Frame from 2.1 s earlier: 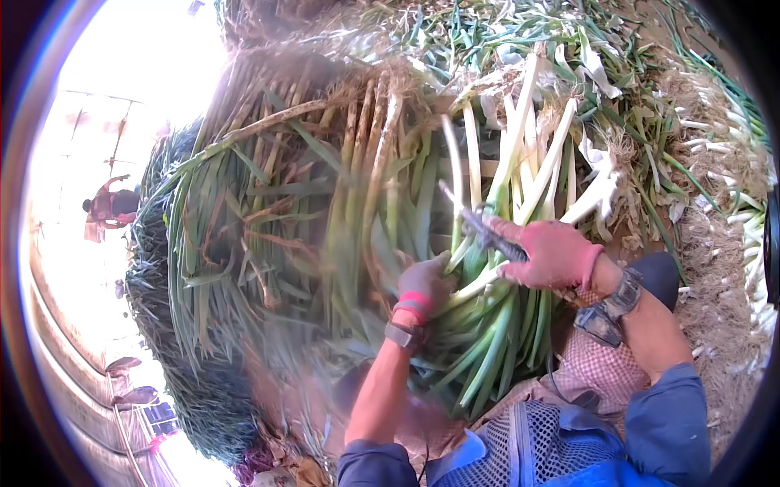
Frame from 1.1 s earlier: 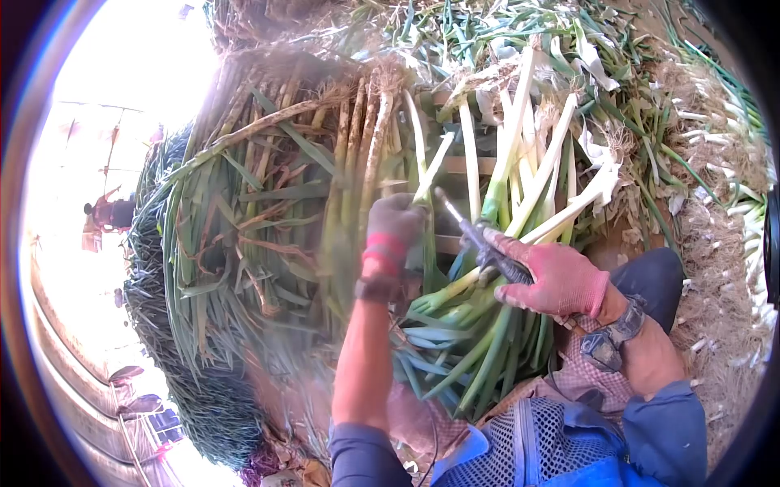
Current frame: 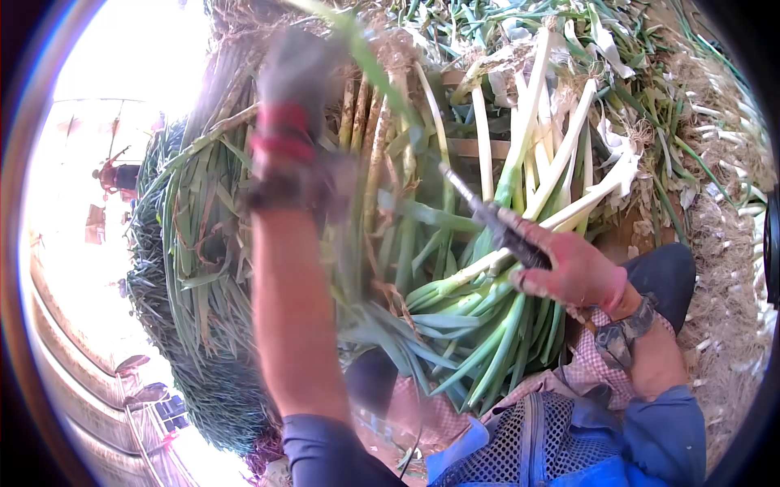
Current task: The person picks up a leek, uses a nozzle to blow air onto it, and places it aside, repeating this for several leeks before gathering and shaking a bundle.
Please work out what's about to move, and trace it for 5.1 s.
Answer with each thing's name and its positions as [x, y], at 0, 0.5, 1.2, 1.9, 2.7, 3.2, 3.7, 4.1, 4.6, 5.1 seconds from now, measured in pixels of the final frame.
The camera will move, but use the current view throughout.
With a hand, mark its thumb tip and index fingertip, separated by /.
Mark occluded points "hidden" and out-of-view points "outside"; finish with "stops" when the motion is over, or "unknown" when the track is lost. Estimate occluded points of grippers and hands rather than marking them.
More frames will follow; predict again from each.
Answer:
air blow gun nozzle: [494, 222] [436, 238] [416, 112] [456, 155] [447, 115] [503, 192] [402, 260] [390, 235] [392, 154] [408, 166]
long leek: hidden [399, 182] [397, 188] [423, 206] [446, 215] [470, 256] [509, 263] stops
left hand: [330, 47]/[321, 37] [389, 197]/[380, 186] [418, 209]/[393, 194] [428, 241]/[412, 229] [441, 255]/[431, 242] [466, 284]/[454, 262] [375, 246]/[375, 240] [369, 232]/[365, 223] [376, 223]/[365, 211] [389, 226]/[377, 223]
right hand: [518, 271]/[511, 202] [455, 273]/[452, 214] [422, 141]/[424, 99] [467, 196]/[471, 141] [453, 148]/[460, 108] [509, 232]/[515, 173] [417, 297]/[419, 234] [397, 267]/[404, 215] [392, 187]/[406, 143] [410, 201]/[416, 153]

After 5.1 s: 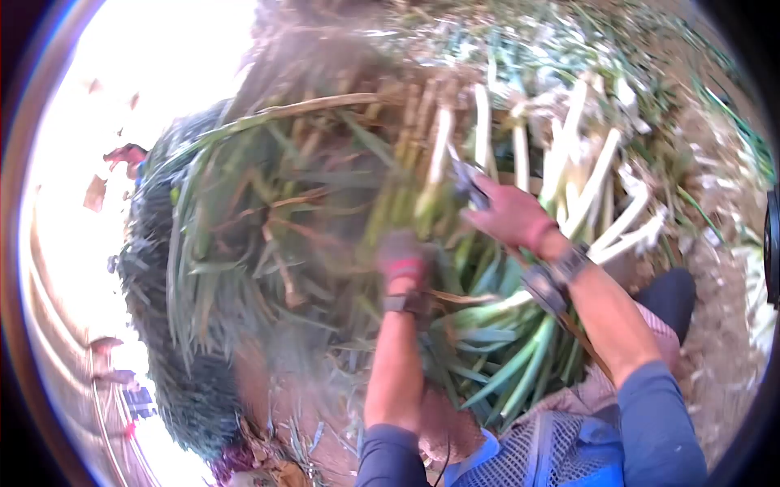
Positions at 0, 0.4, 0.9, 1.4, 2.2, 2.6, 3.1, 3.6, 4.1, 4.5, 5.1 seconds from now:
air blow gun nozzle: [468, 184] [479, 248] [472, 244] [471, 238] [466, 202] [471, 164] [500, 165] [515, 218] [527, 228] [489, 219] [433, 247]
long leek: [429, 195] [431, 192] [437, 192] [434, 193] [428, 199] [432, 196] [490, 211] [499, 212] [530, 249] [486, 214] [486, 214]
long leek: hidden hidden hidden hidden hidden hidden hidden [398, 169] [398, 169] [398, 169] [398, 187]
left hand: [427, 242]/[414, 239] [429, 228]/[418, 227] [428, 225]/[418, 217] [430, 234]/[418, 224] [428, 232]/[415, 219] [432, 231]/[417, 212] [469, 244]/[461, 218] [480, 247]/[474, 228] [517, 294]/[509, 281] [412, 211]/[400, 200] [403, 212]/[387, 206]
right hand: [469, 215]/[473, 174] [490, 289]/[487, 230] [482, 281]/[483, 229] [483, 273]/[483, 222] [471, 241]/[480, 194] [477, 194]/[483, 154] [501, 194]/[511, 155] [523, 247]/[528, 197] [541, 259]/[547, 209] [493, 259]/[494, 206] [450, 276]/[445, 226]

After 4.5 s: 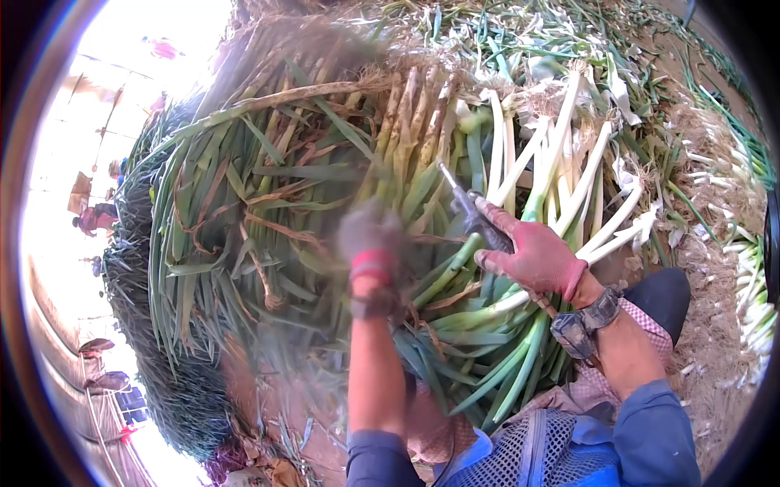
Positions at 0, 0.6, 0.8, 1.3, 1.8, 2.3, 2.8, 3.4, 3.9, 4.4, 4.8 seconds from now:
air blow gun nozzle: [477, 217] [416, 246] [408, 206] [398, 125] [405, 236] [400, 137] [473, 204] [426, 217] [403, 155] [419, 191] [421, 189]
long leek: [375, 164] [380, 181] [379, 174] [377, 172] [373, 187] [372, 186] [409, 202] [453, 176] stops
long leek: hidden hidden hidden hidden hidden hidden [357, 188] [357, 188] [358, 177] [372, 177] [377, 189]
left hand: [394, 206]/[381, 195] [385, 208]/[368, 200] [378, 207]/[363, 199] [380, 211]/[368, 209] [383, 219]/[367, 207] [383, 220]/[371, 215] [422, 233]/[411, 229] [406, 240]/[399, 233] [381, 211]/[366, 197] [387, 212]/[368, 208] [390, 228]/[375, 231]
right hand: [481, 259]/[482, 202] [435, 278]/[429, 223] [422, 237]/[425, 193] [403, 149]/[407, 115] [424, 267]/[419, 217] [401, 160]/[408, 130] [481, 254]/[483, 197] [436, 255]/[434, 203] [407, 180]/[414, 144] [424, 223]/[425, 178] [427, 219]/[430, 174]

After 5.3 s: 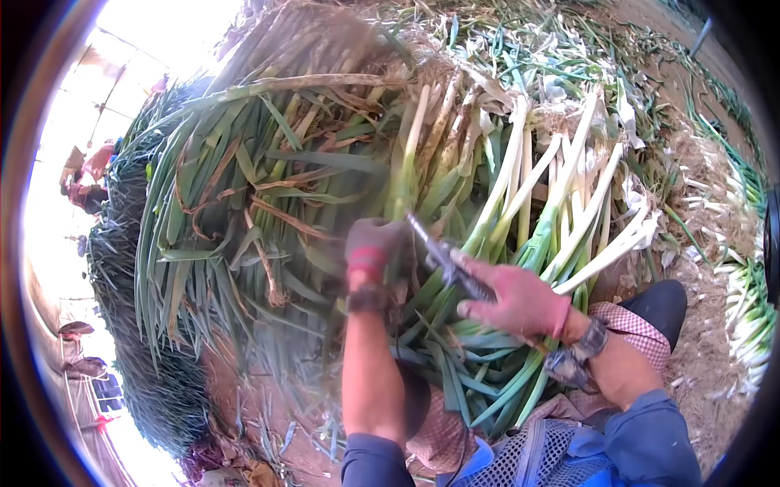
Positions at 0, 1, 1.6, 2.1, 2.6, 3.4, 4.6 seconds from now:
air blow gun nozzle: [447, 265] [441, 230] [440, 142] [499, 225] [445, 234] [467, 120] [499, 223]
long leek: [405, 185] [401, 191] [408, 192] [500, 247] [496, 224] [496, 224] hidden
long leek: [427, 164] [427, 164] [427, 164] [427, 164] [415, 179] [421, 167] [518, 219]
left hand: [401, 223]/[393, 229] [396, 219]/[390, 228] [404, 223]/[393, 229] [468, 301]/[456, 286] [408, 215]/[405, 210] [414, 204]/[399, 200] [503, 267]/[489, 259]
right hand: [464, 299]/[457, 237] [451, 278]/[451, 224] [440, 168]/[449, 135] [503, 269]/[506, 214] [457, 266]/[459, 216] [463, 140]/[470, 114] [508, 257]/[509, 207]

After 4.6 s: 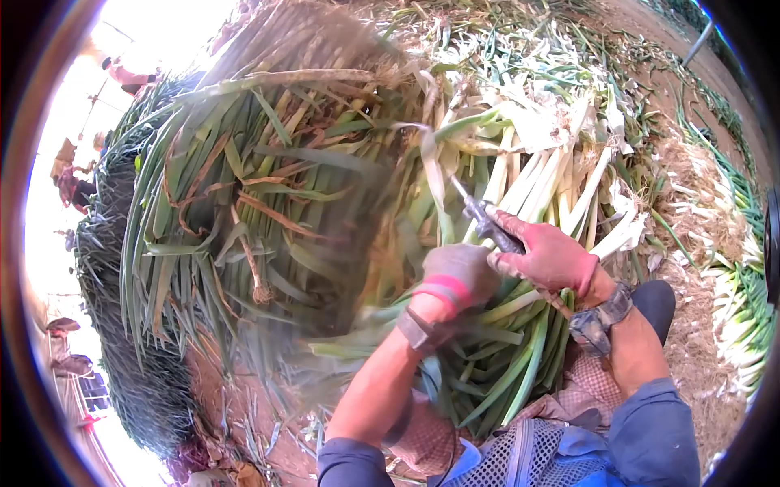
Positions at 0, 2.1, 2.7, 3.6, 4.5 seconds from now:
air blow gun nozzle: [486, 223] [490, 245] [457, 210] [490, 208] [494, 148]
long leek: [506, 217] [518, 197] stops
loose green leek leaf: hidden [441, 67] [443, 29] hidden hidden
long leek: hidden [442, 179] [423, 184] [435, 192] [449, 198]
left hand: [490, 267]/[475, 259] [390, 55]/[400, 56] [414, 206]/[405, 201] [436, 220]/[416, 225] [443, 231]/[429, 233]
right hand: [495, 256]/[497, 207] [505, 277]/[502, 228] [463, 240]/[463, 195] [498, 240]/[498, 195] [495, 175]/[503, 142]

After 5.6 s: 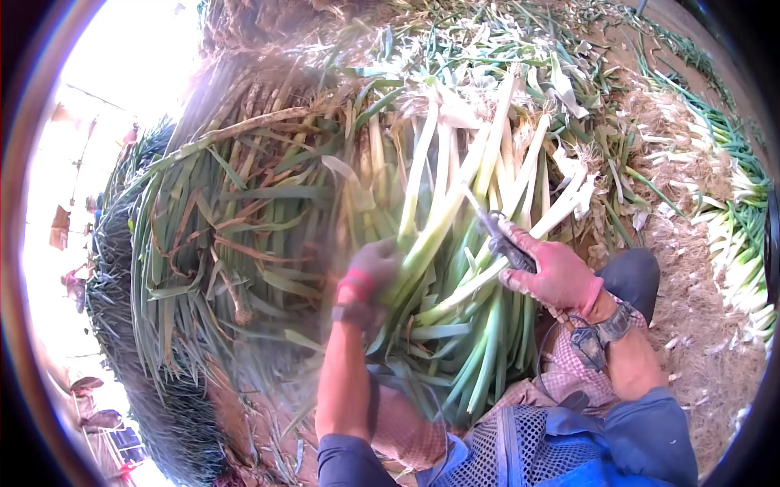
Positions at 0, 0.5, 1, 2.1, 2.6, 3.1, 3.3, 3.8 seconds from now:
air blow gun nozzle: [500, 239] [442, 234] [476, 225] hidden hidden hidden hidden hidden
long leek: [408, 217] [433, 227] [423, 214] hidden hidden hidden hidden hidden
bundle of peeled leeks: [453, 207] [453, 207] [438, 209] [447, 188] [409, 176] [420, 179] stops
left hand: [406, 254]/[405, 243] [416, 262]/[417, 239] [408, 239]/[410, 220] [450, 191]/[432, 175] [421, 176]/[410, 170] [427, 179]/[422, 169] stops
right hand: [505, 276]/[506, 222] [454, 255]/[452, 210] [486, 257]/[484, 204] [479, 153]/[499, 149] [456, 163]/[474, 160] [438, 166]/[435, 168] [434, 160]/[427, 161] [436, 163]/[456, 161]

